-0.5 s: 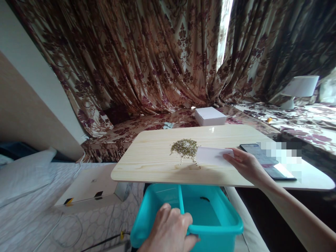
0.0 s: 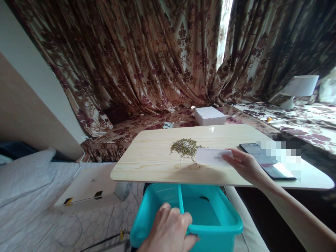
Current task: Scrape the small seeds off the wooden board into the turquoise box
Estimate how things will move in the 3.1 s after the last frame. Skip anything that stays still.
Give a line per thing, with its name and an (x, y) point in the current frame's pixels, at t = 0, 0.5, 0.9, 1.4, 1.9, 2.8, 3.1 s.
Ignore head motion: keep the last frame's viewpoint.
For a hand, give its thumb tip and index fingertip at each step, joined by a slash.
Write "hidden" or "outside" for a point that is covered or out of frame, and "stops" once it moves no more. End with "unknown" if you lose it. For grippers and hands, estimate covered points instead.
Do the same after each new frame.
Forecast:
turquoise divided plastic box: (184, 216) (184, 216) (184, 217) (181, 216) (175, 215) (184, 217) (184, 215)
white scraper card: (213, 157) (217, 160) (217, 164) (210, 162) (201, 166) (216, 160) (216, 162)
left hand: (194, 238)/(188, 229) (195, 239)/(188, 231) (195, 238)/(188, 231) (191, 237)/(184, 229) (183, 233)/(178, 227) (193, 243)/(186, 232) (192, 242)/(185, 233)
right hand: (222, 156)/(221, 156) (227, 159)/(224, 158) (227, 163)/(223, 160) (220, 161)/(216, 159) (211, 164)/(208, 164) (226, 158)/(222, 156) (225, 160)/(222, 159)

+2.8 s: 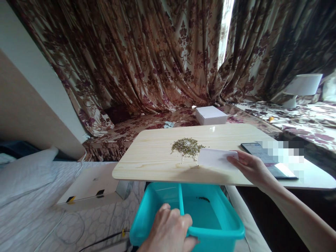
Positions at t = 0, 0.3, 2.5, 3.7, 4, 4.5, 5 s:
turquoise divided plastic box: (185, 216) (185, 214) (186, 204) (186, 212) stops
white scraper card: (217, 159) (217, 161) (212, 152) (212, 157) stops
left hand: (194, 242)/(187, 231) (193, 240)/(187, 232) (187, 221)/(187, 225) (194, 238)/(188, 228) (193, 237)/(187, 229) (194, 238)/(187, 228) (192, 235)/(187, 228)
right hand: (227, 158)/(223, 156) (227, 160)/(223, 158) (221, 149)/(218, 151) (220, 153)/(218, 153) stops

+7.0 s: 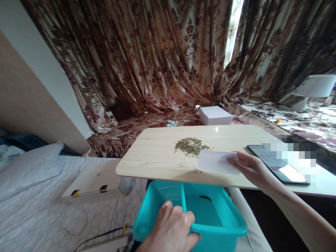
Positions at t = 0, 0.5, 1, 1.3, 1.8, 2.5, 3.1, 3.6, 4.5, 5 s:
turquoise divided plastic box: (187, 214) (187, 214) (205, 219) (220, 221) (227, 221) (227, 221) (223, 220) (219, 219) (189, 213) (186, 209)
white scraper card: (217, 162) (213, 165) (231, 161) (228, 158) (215, 166) (222, 158) (204, 157) (200, 155) (221, 152) (214, 152)
left hand: (198, 238)/(190, 230) (196, 237)/(189, 228) outside/(207, 237) (231, 248)/(224, 236) (240, 251)/(232, 233) (239, 251)/(232, 236) (236, 247)/(228, 233) (235, 244)/(226, 233) (201, 234)/(192, 226) (195, 232)/(188, 222)
right hand: (227, 160)/(225, 160) (223, 161)/(221, 164) (243, 160)/(240, 160) (239, 157)/(238, 158) (224, 166)/(221, 165) (230, 157)/(227, 155) (213, 157)/(209, 155) (207, 153)/(204, 152) (230, 150)/(227, 149) (222, 151)/(220, 151)

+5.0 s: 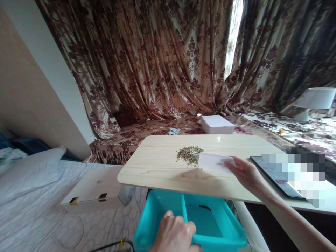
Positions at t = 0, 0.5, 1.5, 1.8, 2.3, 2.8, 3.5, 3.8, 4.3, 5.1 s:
turquoise divided plastic box: (188, 222) (190, 224) (190, 226) (190, 227) (190, 228) (190, 227) (202, 231) (210, 232) (210, 227) (189, 227)
white scraper card: (216, 163) (225, 164) (224, 167) (224, 169) (224, 169) (220, 172) (223, 164) (214, 161) (210, 159) (212, 165)
left hand: (198, 248)/(190, 237) (201, 250)/(193, 238) (201, 249)/(193, 242) (202, 248)/(194, 242) (202, 249)/(194, 243) (203, 249)/(195, 243) outside/(203, 248) outside outside/(210, 250) (198, 251)/(192, 240)
right hand: (225, 162)/(222, 162) (234, 164)/(231, 161) (233, 167)/(231, 165) (234, 168)/(230, 167) (234, 168)/(231, 167) (230, 171)/(228, 171) (231, 163)/(229, 163) (221, 159)/(218, 159) (217, 157)/(215, 157) (220, 162)/(219, 163)

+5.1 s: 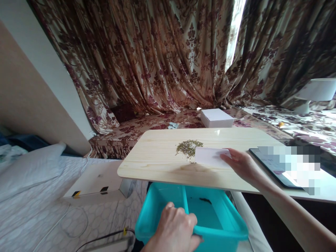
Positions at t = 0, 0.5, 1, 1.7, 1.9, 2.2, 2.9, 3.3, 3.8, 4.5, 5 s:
turquoise divided plastic box: (190, 216) (185, 216) (183, 216) (180, 215) (180, 215) (179, 215) (180, 215) (179, 214) (179, 215) (180, 215) (209, 223)
white scraper card: (213, 157) (211, 157) (211, 158) (207, 160) (205, 161) (208, 172) (214, 157) (210, 159) (209, 158) (208, 171) (231, 156)
left hand: (198, 239)/(192, 228) (196, 237)/(189, 230) (193, 235)/(186, 232) (189, 231)/(182, 229) (190, 231)/(183, 228) (189, 229)/(182, 226) (189, 231)/(182, 229) (189, 231)/(182, 229) (189, 230)/(183, 227) (189, 231)/(183, 228) outside/(210, 241)
right hand: (220, 154)/(219, 155) (219, 155)/(217, 155) (218, 156)/(217, 158) (215, 159)/(213, 159) (213, 160)/(211, 161) (219, 168)/(215, 170) (222, 155)/(220, 155) (217, 156)/(215, 156) (217, 156)/(214, 155) (218, 167)/(217, 171) (242, 155)/(239, 154)

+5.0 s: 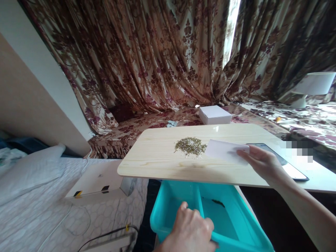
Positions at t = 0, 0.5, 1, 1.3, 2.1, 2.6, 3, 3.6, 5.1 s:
turquoise divided plastic box: (206, 216) (224, 218) (224, 218) (224, 219) (223, 219) stops
white scraper card: (226, 152) (218, 153) (217, 156) (218, 158) (208, 166) (216, 153) (213, 155) (214, 156) (210, 157)
left hand: (216, 244)/(206, 233) (243, 245)/(231, 232) (241, 241)/(230, 233) (241, 241)/(230, 233) (238, 243)/(228, 232) (240, 244)/(227, 231) (238, 240)/(227, 230) stops
right hand: (236, 150)/(234, 149) (226, 152)/(223, 151) (226, 155)/(223, 153) (228, 158)/(223, 156) (217, 164)/(215, 165) (226, 152)/(222, 150) (221, 153)/(217, 151) (223, 156)/(219, 153) (218, 156)/(215, 154)

